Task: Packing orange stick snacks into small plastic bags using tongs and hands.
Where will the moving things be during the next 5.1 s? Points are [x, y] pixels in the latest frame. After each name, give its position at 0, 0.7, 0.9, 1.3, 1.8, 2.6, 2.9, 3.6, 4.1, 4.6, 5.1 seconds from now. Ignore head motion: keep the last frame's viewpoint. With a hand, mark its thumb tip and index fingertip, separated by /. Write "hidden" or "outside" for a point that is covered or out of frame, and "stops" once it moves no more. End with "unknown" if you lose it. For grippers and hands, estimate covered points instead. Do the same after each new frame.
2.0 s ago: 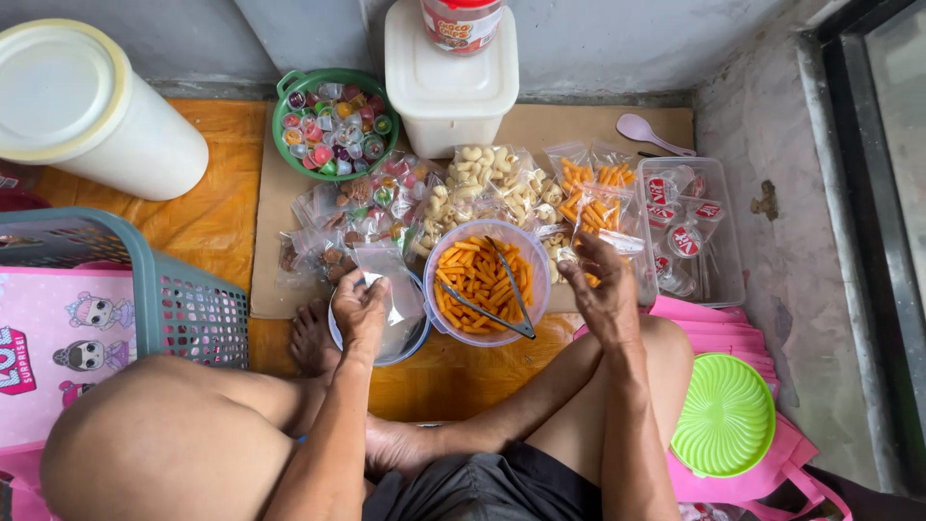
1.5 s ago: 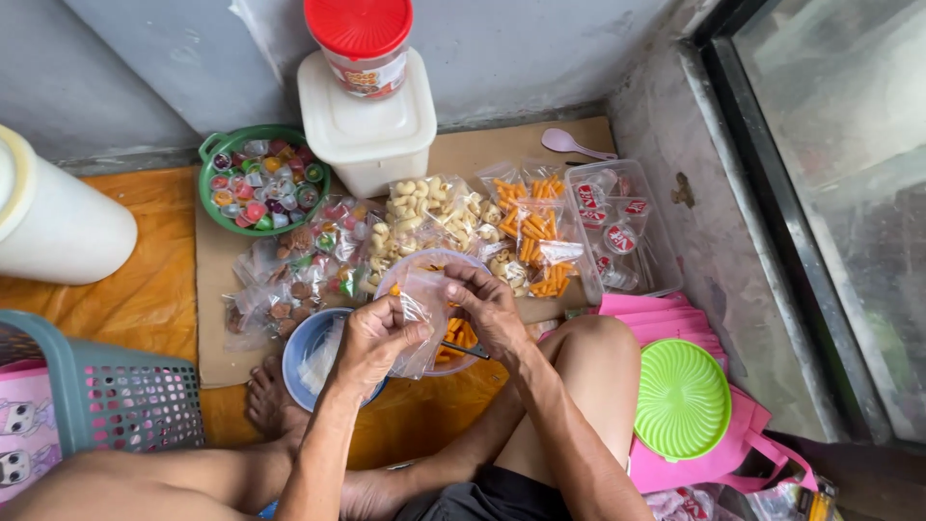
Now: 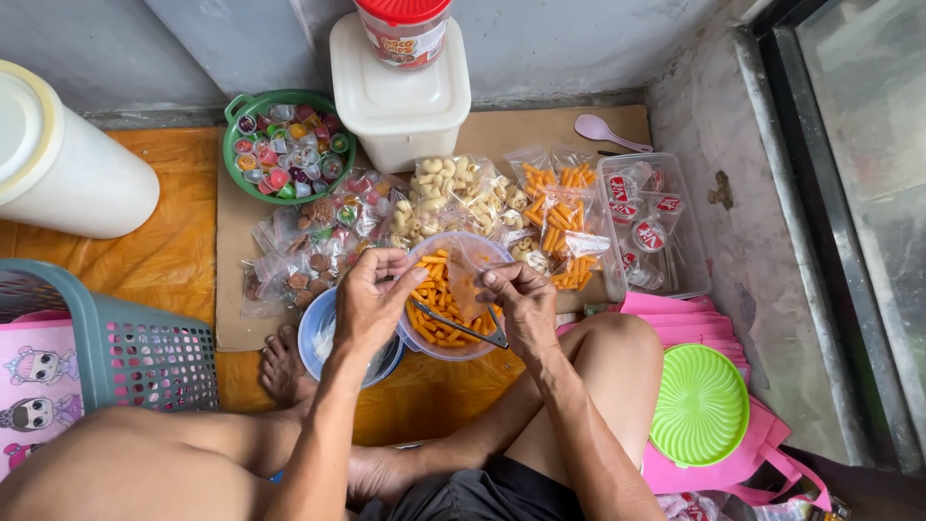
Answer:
small clear plastic bag: [470, 279] [452, 309] [444, 311] [454, 282] [389, 309] [363, 297] [364, 307] [385, 281] [393, 298] [359, 287] [360, 287]
metal tongs with black grips: [463, 324] [463, 324] [463, 324] [463, 324] [463, 324] [473, 311] [438, 324] [420, 307] [413, 314] [417, 332] [497, 302]
left hand: [424, 273]/[403, 258] [441, 308]/[430, 294] [425, 311]/[413, 302] [439, 296]/[442, 322] [379, 267]/[394, 266] [319, 266]/[358, 274] [412, 271]/[417, 275] [426, 279]/[429, 275] [401, 274]/[412, 264] [379, 267]/[379, 264] [359, 262]/[363, 266]
right hand: [484, 272]/[486, 277] [450, 305]/[461, 301] [460, 302]/[466, 296] [467, 286]/[469, 263] [433, 312]/[439, 298] [497, 348]/[503, 318] [446, 349]/[449, 320] [437, 344]/[444, 311] [426, 352]/[437, 325] [439, 373]/[441, 331] [509, 333]/[525, 316]

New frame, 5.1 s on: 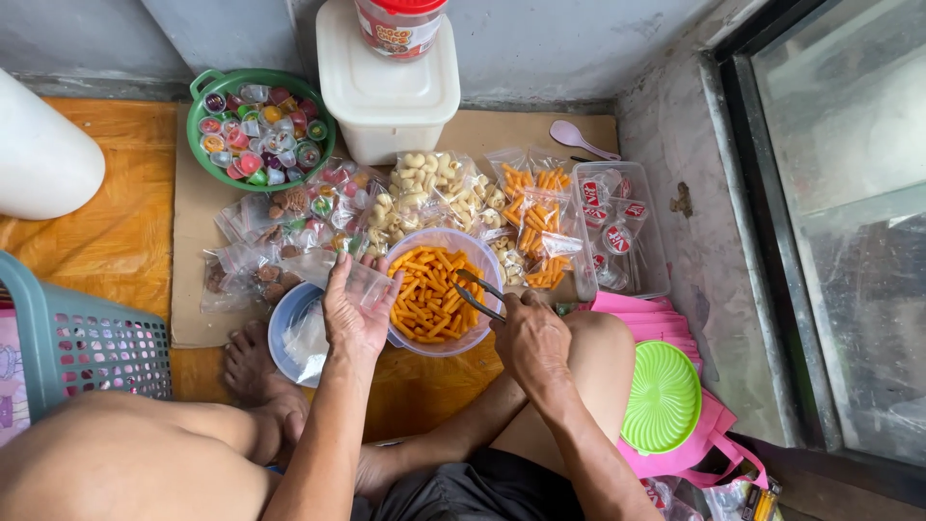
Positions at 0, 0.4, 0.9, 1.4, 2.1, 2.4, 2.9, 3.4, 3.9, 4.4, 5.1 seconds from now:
small clear plastic bag: [344, 278] [342, 277] [342, 279] [341, 277] [347, 278] [370, 279] [336, 275] [351, 274] [356, 272] [341, 275] [343, 270]
metal tongs with black grips: [483, 295] [475, 289] [469, 339] [488, 304] [483, 310] [445, 310] [473, 314] [459, 320] [462, 313] [459, 305] [450, 279]
orange stick snack: hidden hidden hidden hidden [440, 284] [406, 281] [337, 271] [349, 274] [345, 262] [322, 265] hidden
left hand: [345, 252]/[348, 256] [353, 254]/[352, 254] [341, 254]/[356, 254] [332, 254]/[346, 254] [346, 253]/[356, 254] [390, 261]/[388, 257] [320, 251]/[342, 252] [338, 251]/[353, 253] [358, 251]/[365, 254] [334, 253]/[347, 255] [316, 255]/[349, 258]
right hand: [491, 326]/[506, 310] [485, 319]/[496, 307] [491, 370]/[487, 342] [500, 340]/[515, 313] [505, 343]/[513, 321] [461, 340]/[469, 312] [497, 347]/[501, 323] [486, 327]/[480, 318] [504, 344]/[498, 315] [481, 347]/[488, 302] [475, 306]/[475, 291]

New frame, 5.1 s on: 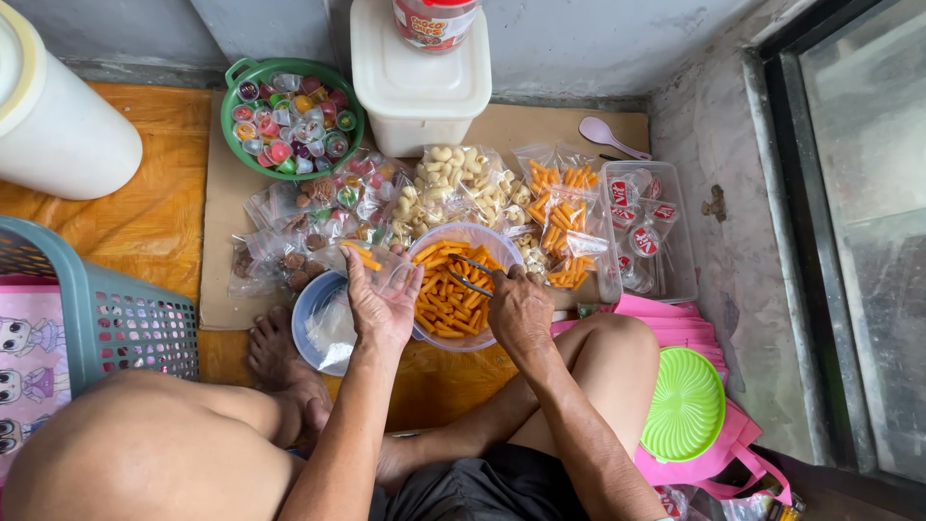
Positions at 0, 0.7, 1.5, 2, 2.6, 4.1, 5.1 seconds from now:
small clear plastic bag: [369, 262] [364, 265] [383, 261] [367, 266] [371, 265] [371, 264] [407, 266]
metal tongs with black grips: [473, 275] [469, 283] [436, 288] [493, 284] [484, 269] [464, 288] [449, 292]
left hand: [344, 246]/[375, 250] [339, 246]/[371, 251] [378, 245]/[396, 248] [360, 244]/[372, 249] [363, 245]/[376, 252] [346, 242]/[379, 247] [410, 250]/[420, 260]
right hand: [497, 304]/[498, 289] [492, 309]/[488, 289] [456, 319]/[456, 288] [519, 315]/[520, 283] [510, 291]/[503, 274] [507, 300]/[489, 289] [485, 322]/[479, 294]

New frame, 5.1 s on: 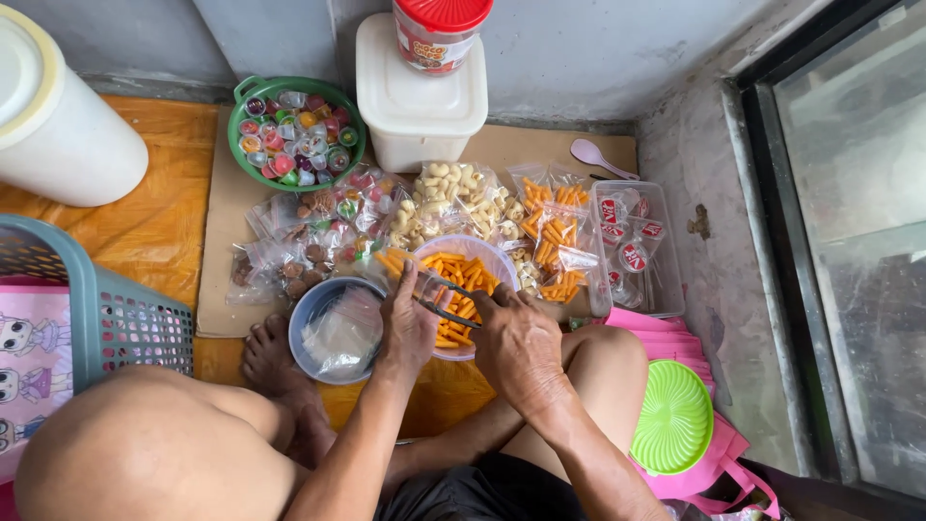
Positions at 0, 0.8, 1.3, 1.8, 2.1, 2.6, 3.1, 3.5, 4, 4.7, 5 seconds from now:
small clear plastic bag: [405, 275] [366, 272] [365, 272] [382, 272] [399, 274] [404, 281] [374, 281] [377, 280] [370, 278] stops
metal tongs with black grips: [446, 300] [458, 294] [480, 299] [475, 319] [454, 314] [475, 321] [467, 322] [481, 291] [500, 304] [484, 294] [453, 283]
left hand: [408, 260]/[417, 270] [361, 250]/[372, 261] [360, 252]/[372, 260] [371, 250]/[389, 256] [402, 254]/[410, 258] [388, 253]/[400, 255] [373, 252]/[375, 255] [371, 250]/[376, 257] [355, 250]/[364, 263] [344, 248]/[352, 255] [346, 249]/[354, 255]
right hand: [481, 329]/[475, 302] [478, 318]/[478, 304] [488, 329]/[498, 305] [489, 349]/[491, 322] [458, 349]/[472, 309] [474, 343]/[483, 308] [482, 365]/[496, 325] [496, 325]/[504, 306] [515, 341]/[524, 312] [500, 329]/[508, 299] [482, 300]/[477, 290]

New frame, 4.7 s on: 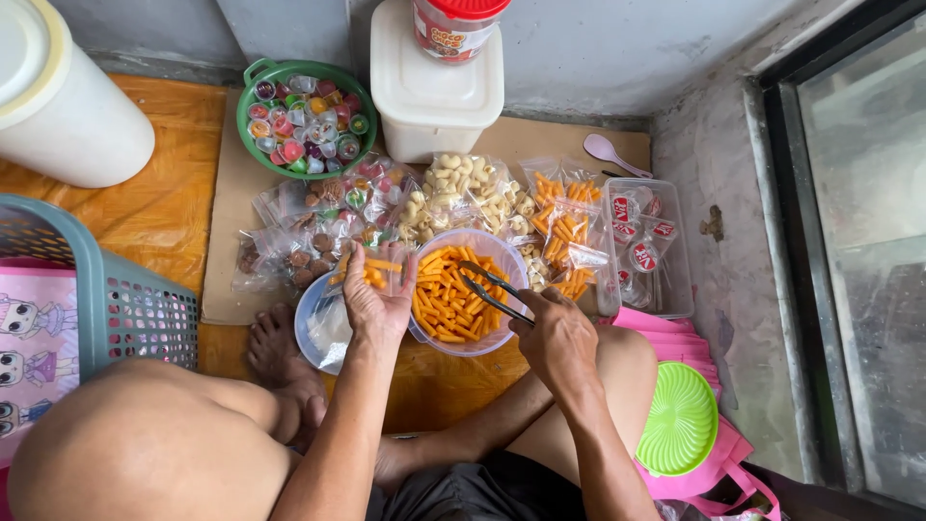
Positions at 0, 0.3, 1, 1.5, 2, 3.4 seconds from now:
metal tongs with black grips: [495, 291] [462, 278] [497, 301] [486, 295] [449, 287] [466, 301]
left hand: [355, 239]/[362, 246] [357, 240]/[364, 246] [357, 243]/[378, 250] [352, 239]/[381, 246] [353, 240]/[369, 244] [370, 240]/[384, 246]
right hand: [509, 327]/[519, 297] [491, 297]/[487, 286] [502, 338]/[515, 305] [497, 330]/[512, 295] [476, 309]/[469, 290] [474, 339]/[486, 310]

